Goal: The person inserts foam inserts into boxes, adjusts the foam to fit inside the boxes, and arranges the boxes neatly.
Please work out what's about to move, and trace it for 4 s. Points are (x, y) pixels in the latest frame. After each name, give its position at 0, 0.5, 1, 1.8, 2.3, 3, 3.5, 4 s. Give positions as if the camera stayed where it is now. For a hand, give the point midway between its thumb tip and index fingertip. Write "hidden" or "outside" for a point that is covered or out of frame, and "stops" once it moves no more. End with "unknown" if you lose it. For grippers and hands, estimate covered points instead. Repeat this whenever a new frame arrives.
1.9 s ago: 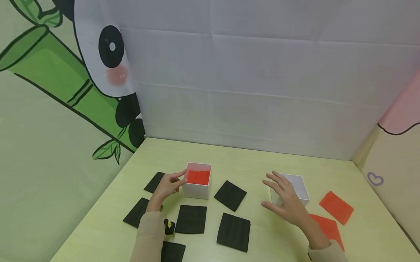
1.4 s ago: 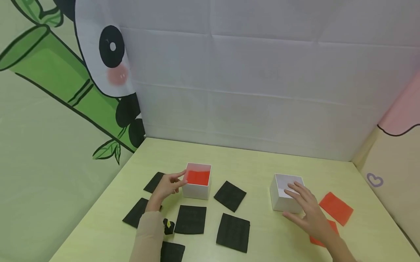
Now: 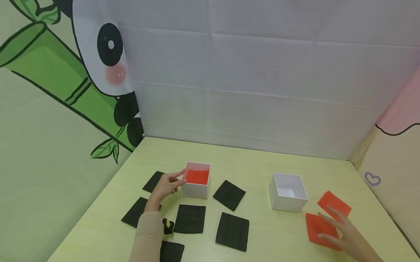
right hand: (310, 223) (310, 228) (310, 231) (313, 231) (312, 229) (312, 229) (320, 225) (321, 226)

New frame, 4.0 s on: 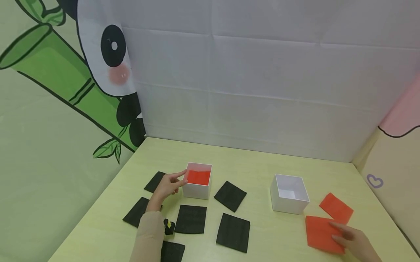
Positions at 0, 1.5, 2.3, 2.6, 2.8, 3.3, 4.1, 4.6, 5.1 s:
red foam square: (324, 234) (295, 232) (274, 224) (267, 217) (266, 212) (258, 205) (236, 190) (227, 179) (216, 174)
right hand: (322, 229) (296, 226) (274, 218) (268, 211) (266, 207) (261, 202) (240, 188) (231, 178) (220, 171)

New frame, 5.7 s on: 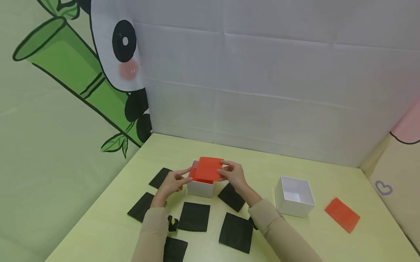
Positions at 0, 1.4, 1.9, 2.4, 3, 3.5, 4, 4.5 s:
red foam square: (209, 169) (203, 171) (201, 174) (201, 174) (204, 174) stops
right hand: (213, 166) (199, 172) (199, 176) (200, 174) (201, 180) (199, 181) (200, 174) (208, 176)

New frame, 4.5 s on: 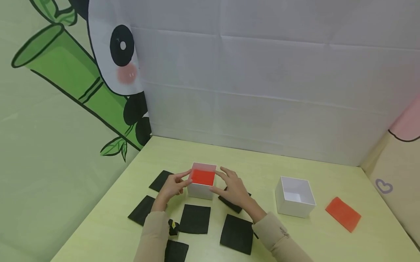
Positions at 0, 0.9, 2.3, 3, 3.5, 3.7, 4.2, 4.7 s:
right hand: (207, 179) (225, 193) (271, 216) (302, 218) (321, 218) (326, 217) (331, 210) (331, 209)

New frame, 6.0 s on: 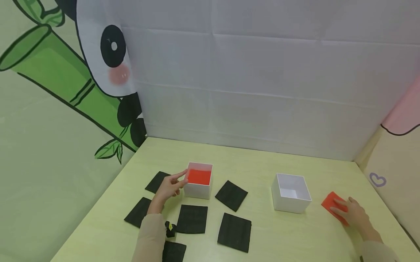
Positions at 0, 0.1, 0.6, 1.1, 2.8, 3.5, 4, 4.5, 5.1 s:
red foam square: (336, 207) (336, 207) (337, 207) (337, 207) hidden (341, 230) (330, 232) (314, 231) (291, 230)
right hand: (326, 203) (325, 203) (327, 204) (335, 205) unknown

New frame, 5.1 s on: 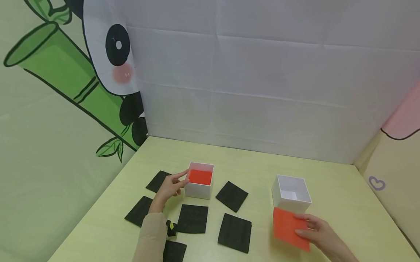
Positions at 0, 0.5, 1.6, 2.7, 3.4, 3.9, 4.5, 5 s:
red foam square: (291, 229) (275, 225) (244, 203) (216, 175) (205, 171) (199, 172) stops
right hand: (289, 223) (270, 218) (243, 196) (218, 170) (205, 165) (199, 166) (198, 171) (198, 176)

